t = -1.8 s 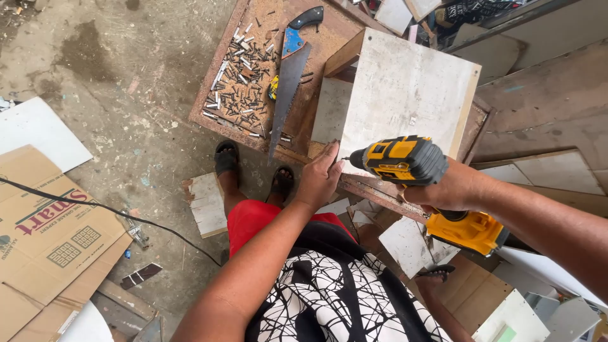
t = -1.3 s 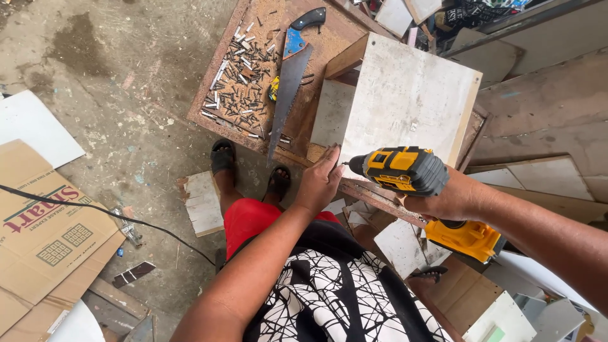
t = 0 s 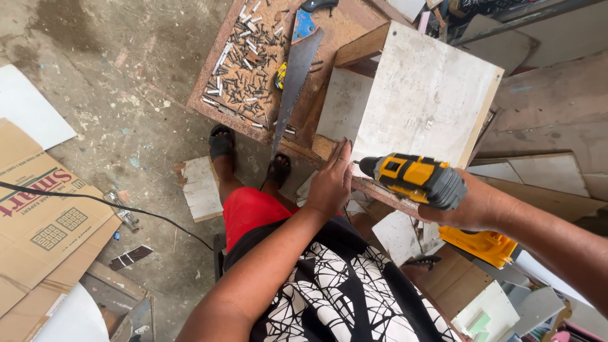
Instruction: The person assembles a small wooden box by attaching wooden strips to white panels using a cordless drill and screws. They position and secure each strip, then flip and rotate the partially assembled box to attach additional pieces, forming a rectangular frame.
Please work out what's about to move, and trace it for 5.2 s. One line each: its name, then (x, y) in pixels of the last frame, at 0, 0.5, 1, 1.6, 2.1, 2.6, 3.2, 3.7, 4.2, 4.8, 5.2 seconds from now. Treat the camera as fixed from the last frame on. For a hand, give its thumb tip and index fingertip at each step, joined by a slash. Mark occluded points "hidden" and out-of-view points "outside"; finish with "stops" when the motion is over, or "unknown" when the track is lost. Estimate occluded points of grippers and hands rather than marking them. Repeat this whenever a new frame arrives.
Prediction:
yellow and black cordless drill: (429, 192) (429, 195) (425, 195) (452, 192) (389, 300) (402, 262) (414, 225) (425, 187) stops
box frame of white panels and wooden strips: (418, 105) (412, 101) (406, 97) (416, 110) (425, 117) (425, 103) (455, 107) (458, 103) (463, 103) (425, 89) (431, 87)
left hand: (352, 166)/(350, 142) (351, 166)/(350, 143) (351, 165)/(349, 143) (357, 164)/(356, 143) (362, 162)/(357, 153) (356, 133)/(353, 115) (403, 160)/(417, 124) (431, 189)/(469, 157) (478, 164)/(458, 147) (472, 158)/(452, 146) (477, 155)/(465, 145)
right hand: (417, 210)/(422, 206) (417, 211)/(410, 198) (409, 211)/(409, 204) (456, 213)/(459, 206) (375, 309)/(374, 312) unknown

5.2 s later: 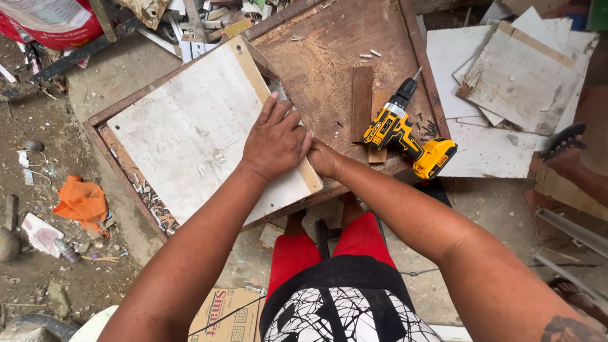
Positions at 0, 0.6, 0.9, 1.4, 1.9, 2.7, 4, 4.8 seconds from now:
box frame of white panels and wooden strips: (215, 133) (220, 145) (216, 144) (218, 141) (215, 143) (213, 146) (211, 145) (207, 154)
small dark screw: hidden hidden hidden hidden hidden hidden (338, 139) (308, 193)
left hand: (313, 133)/(297, 134) (322, 203)/(293, 146) (326, 194)/(293, 139) (328, 195)/(293, 140) (328, 194)/(297, 139) (327, 188)/(299, 135) (326, 193)/(297, 137) (313, 192)/(307, 190)
right hand: (299, 154)/(293, 156) (294, 157)/(294, 168) (292, 153)/(294, 168) (293, 156)/(294, 169) (290, 155)/(290, 166) (295, 141)/(287, 147) (340, 143)/(341, 135) (311, 199)/(314, 191)

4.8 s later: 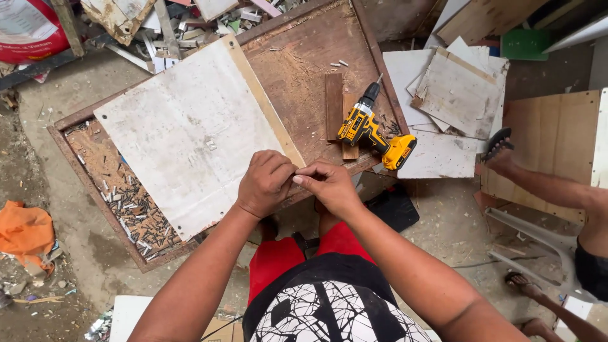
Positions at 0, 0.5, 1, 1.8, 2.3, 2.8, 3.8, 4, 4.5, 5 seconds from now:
yellow and black cordless drill: (368, 128) (366, 126) (396, 197) (388, 205) (366, 201) (355, 194) (349, 184) (355, 173) (344, 192) (343, 179)
small dark screw: (295, 173) hidden hidden hidden (301, 161) (297, 163) hidden hidden hidden hidden
left hand: (300, 172)/(294, 171) (290, 161)/(295, 153) (297, 158)/(297, 156) (299, 159)/(298, 159) (299, 164)/(299, 154) (298, 163)/(298, 149) (299, 163)/(300, 145) (299, 161)/(300, 143) stops
right hand: (299, 177)/(301, 171) (366, 144)/(383, 120) (373, 213)/(380, 199) (367, 224)/(376, 237) (347, 212)/(354, 217) (344, 214)/(349, 217) (333, 204)/(349, 211) (334, 185)/(345, 195) (350, 217)/(358, 207) (335, 204)/(351, 217)

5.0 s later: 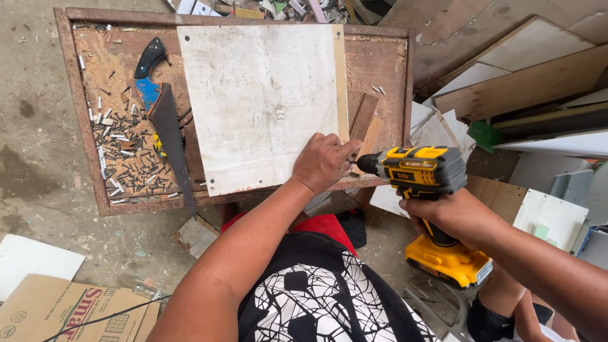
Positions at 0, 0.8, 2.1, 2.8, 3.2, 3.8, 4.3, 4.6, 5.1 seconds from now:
yellow and black cordless drill: (427, 190) (418, 188) (420, 189) (426, 183) (404, 173) (399, 179) (400, 191) (380, 207) (350, 212)
box frame of white panels and wooden strips: (264, 108) (265, 107) (262, 104) (271, 105) (279, 105) (280, 102) (279, 96) (276, 95) (287, 95)
left hand: (347, 161)/(358, 145) (351, 164)/(343, 163) (347, 161)/(346, 160) (349, 172)/(346, 162) (346, 166)/(339, 159) (340, 191)/(349, 155) (316, 193)/(344, 155) (302, 166)/(344, 152) (315, 176)/(338, 150)
right hand: (403, 208)/(416, 223) (403, 203)/(412, 202) (402, 209)/(421, 225) (410, 204)/(421, 217) (412, 195)/(418, 203) (412, 198)/(412, 201) (418, 210)/(408, 206) (398, 234)/(388, 213) (346, 234)/(359, 219)

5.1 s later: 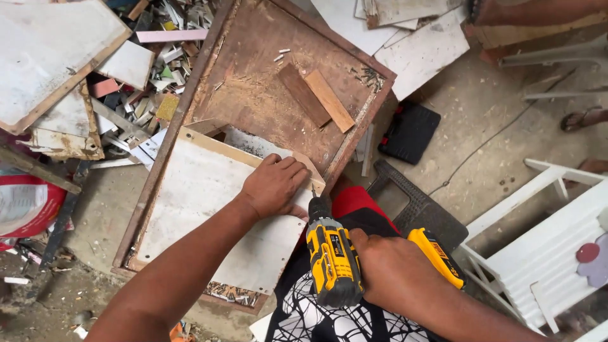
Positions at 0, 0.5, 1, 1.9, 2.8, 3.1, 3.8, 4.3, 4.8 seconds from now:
yellow and black cordless drill: (344, 256) (341, 253) (341, 249) (343, 245) (350, 243) (352, 243) (354, 246) (345, 235) (441, 285)
box frame of white panels and wooden strips: (228, 207) (232, 206) (233, 205) (231, 202) (233, 200) (232, 196) (234, 190) (232, 191) (229, 209)
left hand: (308, 223)/(303, 177) (308, 210)/(307, 180) (310, 207)/(308, 182) (313, 207)/(309, 182) (314, 208)/(313, 181) (315, 207)/(314, 182) (315, 201)/(315, 178) (313, 198)/(314, 177) (321, 210)/(321, 156)
right hand: (355, 281)/(356, 252) (359, 282)/(357, 252) (353, 280)/(356, 249) (351, 277)/(360, 246) (354, 269)/(360, 241) (357, 272)/(363, 241) (373, 261)/(364, 242) (349, 259)/(354, 230) (448, 301)/(442, 247)

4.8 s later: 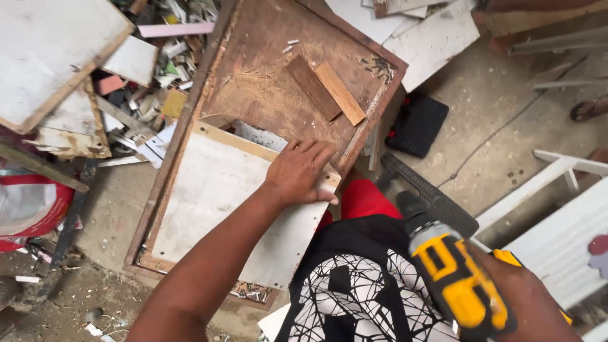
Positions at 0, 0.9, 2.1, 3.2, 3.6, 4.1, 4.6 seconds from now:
yellow and black cordless drill: (461, 277) (392, 101) (377, 279) stops
box frame of white panels and wooden strips: (242, 204) (239, 217) (251, 215) (245, 205) (253, 185) (258, 177) (262, 191)
left hand: (335, 204)/(334, 149) (342, 183)/(332, 173) (298, 263)/(261, 264) (272, 269)/(261, 257) (292, 255)/(277, 242) (293, 255)/(283, 238) (344, 248)/(303, 233)
right hand: (466, 294)/(459, 240) (393, 110)/(384, 82) (335, 202)/(306, 163) (322, 170)/(308, 156) (336, 124)/(326, 107) (344, 103)/(337, 90) (349, 126)/(340, 113)

